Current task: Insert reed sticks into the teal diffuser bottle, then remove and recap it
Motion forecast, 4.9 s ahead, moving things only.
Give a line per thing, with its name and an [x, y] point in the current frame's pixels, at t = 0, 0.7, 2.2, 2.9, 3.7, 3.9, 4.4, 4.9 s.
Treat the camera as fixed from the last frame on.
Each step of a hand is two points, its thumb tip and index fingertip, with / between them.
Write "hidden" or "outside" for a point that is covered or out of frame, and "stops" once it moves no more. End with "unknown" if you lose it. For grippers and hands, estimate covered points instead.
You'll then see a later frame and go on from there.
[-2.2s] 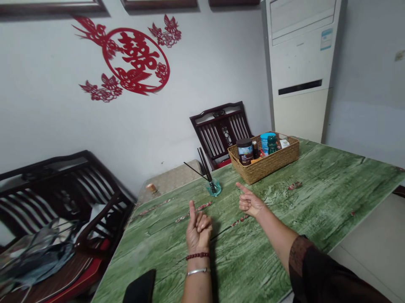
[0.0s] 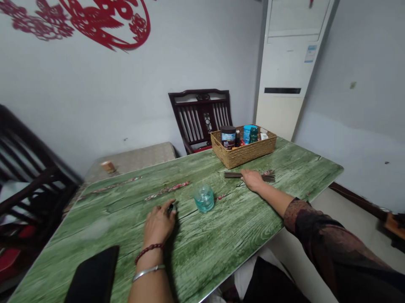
ring-shaped bottle cap: [171, 209] [183, 183] [204, 189] [201, 190] [203, 190] stops
left hand: [175, 209]/[175, 201] [181, 184]/[178, 178] [206, 195]/[198, 181] [207, 196]/[197, 184] [211, 195]/[200, 180] [208, 195]/[201, 182] [206, 198]/[204, 187] [206, 196]/[199, 183]
right hand: [242, 179]/[243, 176] [232, 182]/[229, 175] [202, 212]/[201, 190] [201, 213]/[200, 192] [204, 210]/[203, 190] [203, 211]/[203, 192] [205, 211]/[203, 188] [212, 207]/[209, 191]

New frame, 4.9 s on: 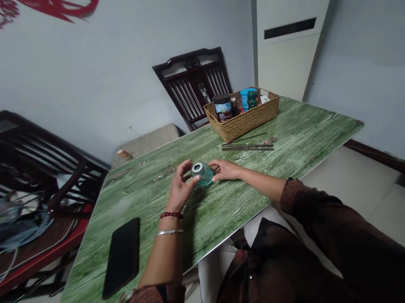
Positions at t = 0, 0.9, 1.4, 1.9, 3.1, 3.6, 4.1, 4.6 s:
ring-shaped bottle cap: [197, 168] [196, 168] [196, 168] [196, 168] [193, 168] [182, 165] [167, 206] [165, 206]
left hand: [199, 174]/[191, 161] [185, 193]/[182, 204] [192, 194]/[184, 206] [192, 172]/[181, 159] [176, 171]/[181, 158] [189, 169]/[177, 164] [177, 201]/[172, 198] [196, 168]/[186, 160]
right hand: [210, 181]/[207, 166] [222, 168]/[235, 172] unknown

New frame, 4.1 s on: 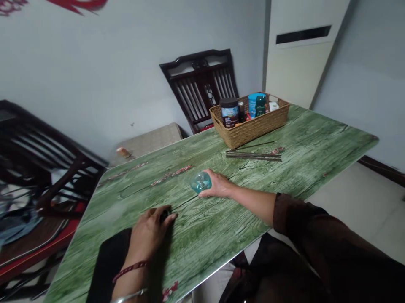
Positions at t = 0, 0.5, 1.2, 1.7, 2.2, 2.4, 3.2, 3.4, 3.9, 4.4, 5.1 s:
dark reed stick: hidden [252, 148] [243, 145] [193, 146] [189, 155] stops
dark reed stick: hidden hidden hidden hidden [246, 156] [251, 154] [232, 139] [210, 134] [187, 154] [191, 158] [191, 158]
left hand: [176, 211]/[170, 206] [199, 177]/[188, 166] [212, 184]/[200, 171] stops
right hand: [200, 198]/[200, 173] [240, 147]/[238, 147] [237, 143]/[236, 144] [189, 154]/[196, 152] [245, 152]/[243, 154] [255, 156]/[253, 155] [238, 143]/[240, 142] [214, 138]/[219, 134] [192, 160]/[198, 157] [257, 153]/[254, 153] [252, 161]/[252, 162]

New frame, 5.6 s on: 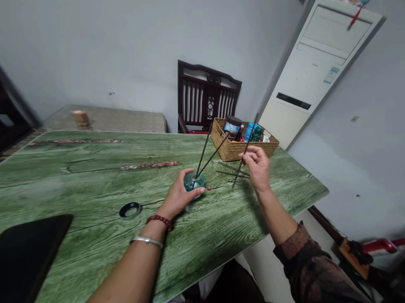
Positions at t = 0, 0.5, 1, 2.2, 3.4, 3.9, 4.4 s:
dark reed stick: [246, 150] [218, 147] [214, 160] [214, 160] hidden hidden hidden
dark reed stick: hidden hidden [240, 169] [233, 154] [180, 153] stops
dark reed stick: hidden hidden hidden hidden [237, 176] [241, 170] [233, 148]
right hand: [243, 155]/[245, 151] [210, 153]/[214, 151] [241, 168]/[236, 167] [231, 156]/[232, 155] [243, 177]/[241, 176] [243, 172]/[240, 170] [227, 154]/[230, 154]

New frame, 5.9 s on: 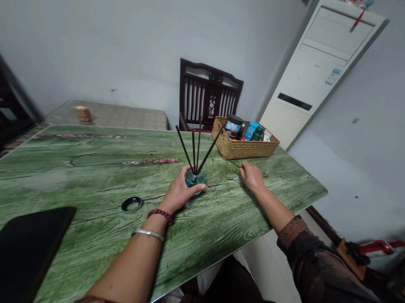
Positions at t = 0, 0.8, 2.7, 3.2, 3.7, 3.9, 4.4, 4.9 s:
teal glass diffuser bottle: [196, 180] [196, 179] [188, 149] [190, 147] [190, 147] [190, 147] [186, 146] [188, 174]
bunch of dark reed sticks: hidden hidden [186, 123] [187, 122] [187, 122] [187, 122] [184, 121] [189, 143]
dark reed stick: [241, 168] [218, 141] hidden hidden hidden hidden hidden hidden
left hand: [205, 185]/[195, 169] [205, 185]/[196, 169] [194, 150]/[185, 139] [178, 160]/[170, 146] [180, 165]/[170, 147] [177, 166]/[169, 151] [194, 146]/[182, 134] [198, 176]/[191, 164]
right hand: [242, 169]/[240, 167] [211, 149]/[215, 149] [216, 174]/[213, 176] [219, 168]/[219, 164] [216, 154]/[213, 139] [212, 167]/[208, 153] [207, 158]/[202, 155] [186, 162]/[201, 141]

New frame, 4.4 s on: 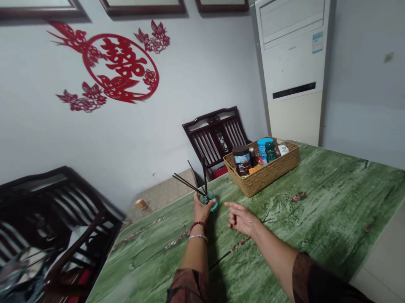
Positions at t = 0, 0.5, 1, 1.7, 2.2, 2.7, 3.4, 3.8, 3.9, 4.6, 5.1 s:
teal glass diffuser bottle: [209, 202] [219, 234] [229, 244] stops
ring-shaped bottle cap: [177, 302] [177, 302] [177, 302] [195, 261] [208, 234] [222, 236] [222, 234] [222, 237] stops
bunch of dark reed sticks: [196, 183] [204, 207] [203, 223] [287, 208] [289, 203] stops
left hand: [216, 198]/[202, 190] [229, 233]/[219, 221] [216, 270]/[208, 247] [189, 257]/[196, 241] [213, 234]/[205, 228] [229, 238]/[220, 229] [227, 242]/[221, 230] [231, 241]/[219, 229] [230, 243]/[221, 227] [230, 244]/[218, 223] [231, 246]/[216, 221]
right hand: [229, 209]/[226, 204] [210, 228]/[216, 196] [202, 224]/[201, 228] [274, 210]/[277, 204] [279, 205]/[281, 198] [245, 240]/[240, 219] [228, 260]/[224, 228] [228, 265]/[224, 232] stops

